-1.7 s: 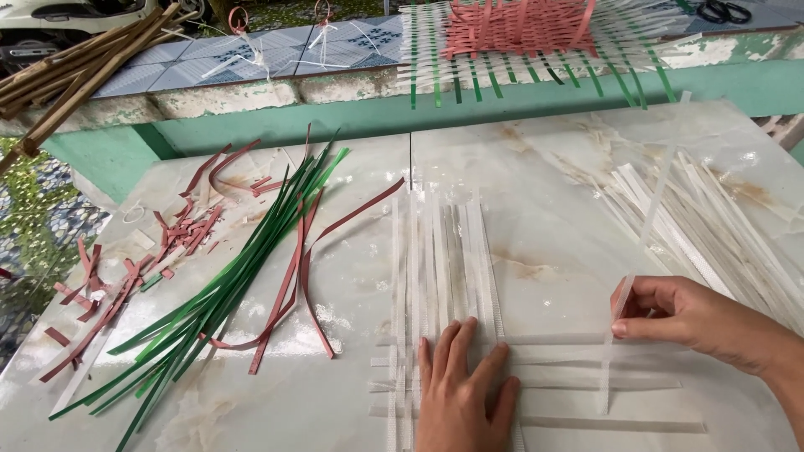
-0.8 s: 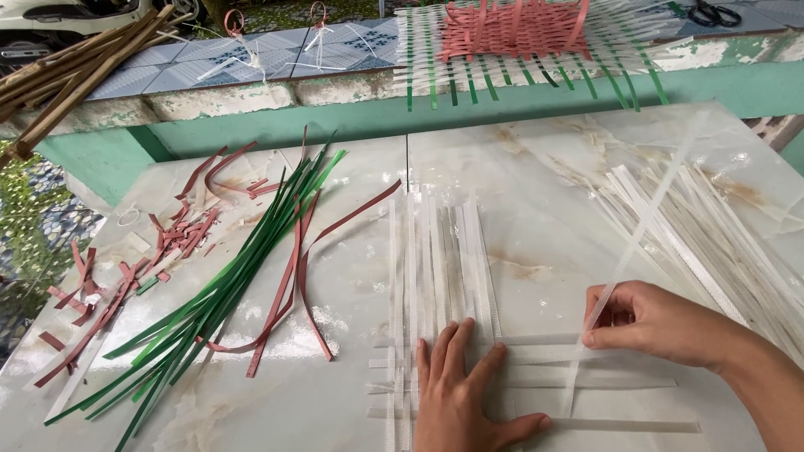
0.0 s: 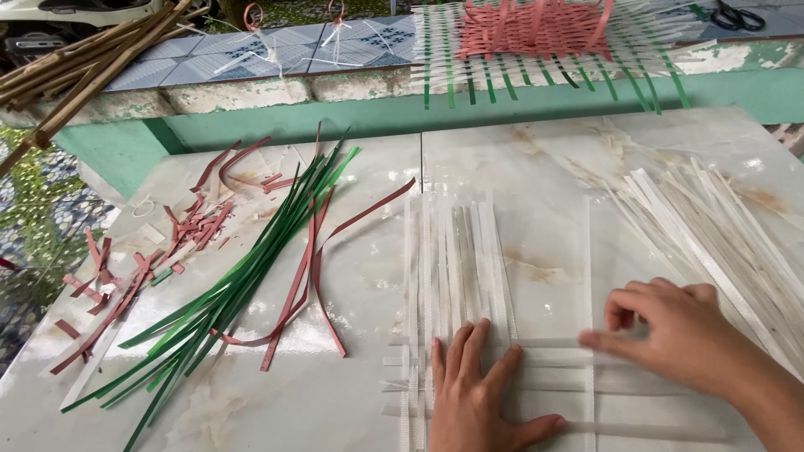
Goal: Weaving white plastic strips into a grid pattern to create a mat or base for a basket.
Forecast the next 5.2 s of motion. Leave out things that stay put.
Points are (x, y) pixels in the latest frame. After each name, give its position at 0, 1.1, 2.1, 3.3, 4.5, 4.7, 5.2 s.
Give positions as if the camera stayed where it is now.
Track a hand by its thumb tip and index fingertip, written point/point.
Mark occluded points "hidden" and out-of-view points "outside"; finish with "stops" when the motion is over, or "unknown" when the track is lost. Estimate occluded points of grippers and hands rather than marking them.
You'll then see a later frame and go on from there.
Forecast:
translucent white plastic strip: (588, 321) (513, 315) (514, 306) stops
white plastic strip: (707, 260) (707, 260) (707, 260) (725, 270) (629, 192) (621, 184) (581, 201)
left hand: (564, 425)/(519, 351) (512, 394)/(521, 351) (541, 405)/(521, 340) (544, 395)/(518, 336) (545, 402)/(513, 341) (543, 401)/(504, 336) (544, 399)/(520, 344)
right hand: (578, 349)/(615, 336) outside/(520, 332) (548, 429)/(541, 322) (769, 307)/(759, 297) (575, 281)/(571, 282) (574, 282)/(570, 281) (560, 288)/(564, 286)

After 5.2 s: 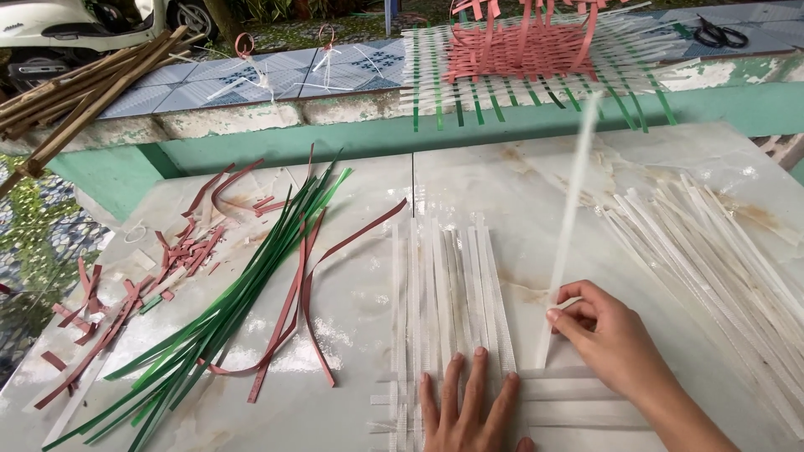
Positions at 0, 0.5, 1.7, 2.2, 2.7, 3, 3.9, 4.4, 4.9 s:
white plastic strip: (569, 226) (546, 282) (556, 319) (564, 339) (516, 336) stops
translucent white plastic strip: hidden hidden hidden hidden hidden hidden hidden (759, 315) (685, 276)
left hand: (536, 434)/(511, 374) (537, 436)/(514, 374) (553, 451)/(514, 375) (554, 449)/(516, 373) (528, 431)/(517, 379) (520, 436)/(518, 379) (511, 431)/(517, 378) (515, 429)/(520, 377) (531, 433)/(517, 377)
right hand: (552, 314)/(556, 311) (557, 319)/(556, 306) (563, 353)/(558, 349) (618, 446)/(585, 336) outside/(525, 353) outside/(526, 357) (792, 326)/(769, 312) (759, 354)/(768, 347) unknown

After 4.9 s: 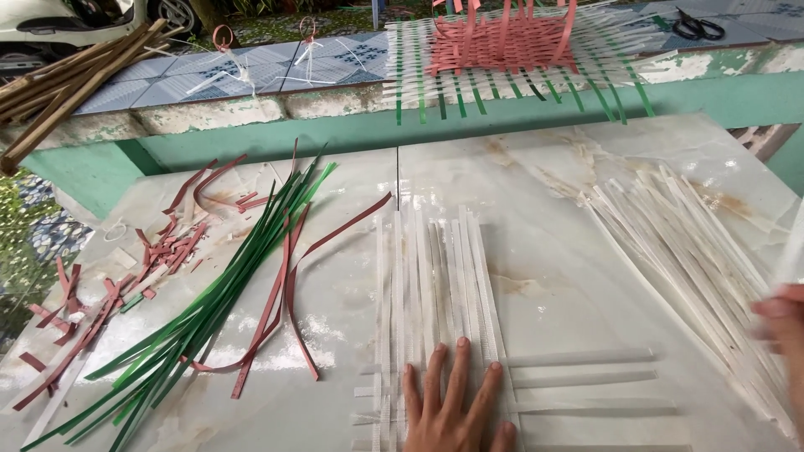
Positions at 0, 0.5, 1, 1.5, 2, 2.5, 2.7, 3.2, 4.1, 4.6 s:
translucent white plastic strip: (659, 264) (565, 217) (548, 284) (552, 293) (588, 270) (615, 276) (625, 284) (671, 277) (671, 282) (655, 290)
left hand: (510, 421)/(496, 368) (526, 434)/(494, 364) stops

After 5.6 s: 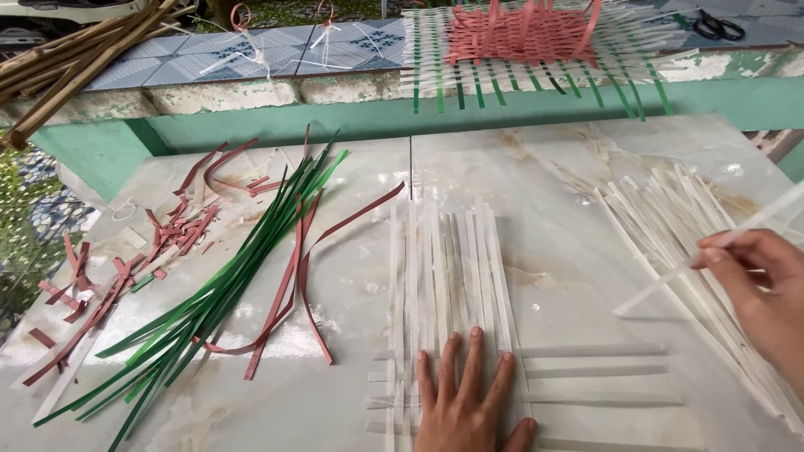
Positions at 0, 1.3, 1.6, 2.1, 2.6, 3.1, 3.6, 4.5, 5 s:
translucent white plastic strip: (735, 234) (648, 282) (644, 295) (636, 288) (638, 302) (663, 244) (695, 203) (694, 217) (686, 218)
right hand: (706, 252)/(705, 255) (652, 322)/(657, 340) (650, 333)/(654, 342) (643, 311)/(631, 318) (631, 334)/(638, 331) (642, 286)/(642, 290) (656, 252)/(664, 252) (663, 260)/(662, 254) (647, 264)/(646, 266)

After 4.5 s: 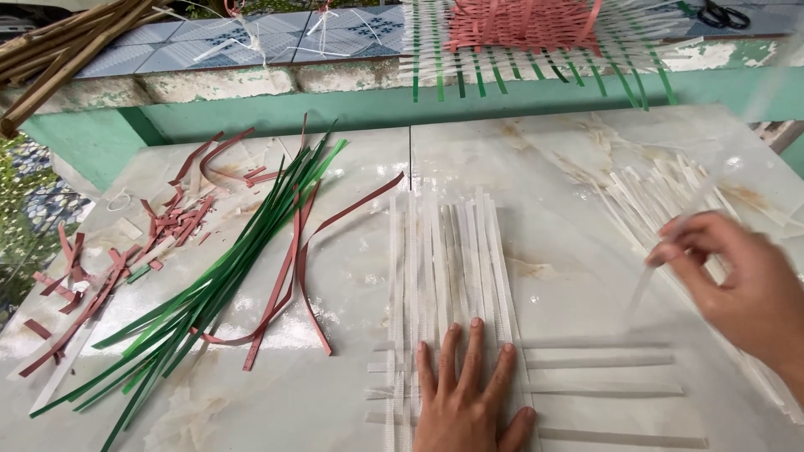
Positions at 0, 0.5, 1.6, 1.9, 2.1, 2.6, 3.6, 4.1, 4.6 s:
translucent white plastic strip: (697, 207) (689, 207) (618, 243) (616, 266) (658, 248) (674, 262) (541, 331) (524, 333) (523, 335)
right hand: (664, 251)/(663, 245) (649, 255)/(648, 257) (628, 261)/(610, 255) (621, 283)/(613, 288) (643, 296)/(643, 303) (664, 309)/(666, 317) (546, 367)/(552, 319) (534, 441)/(520, 326) (534, 437)/(518, 328)

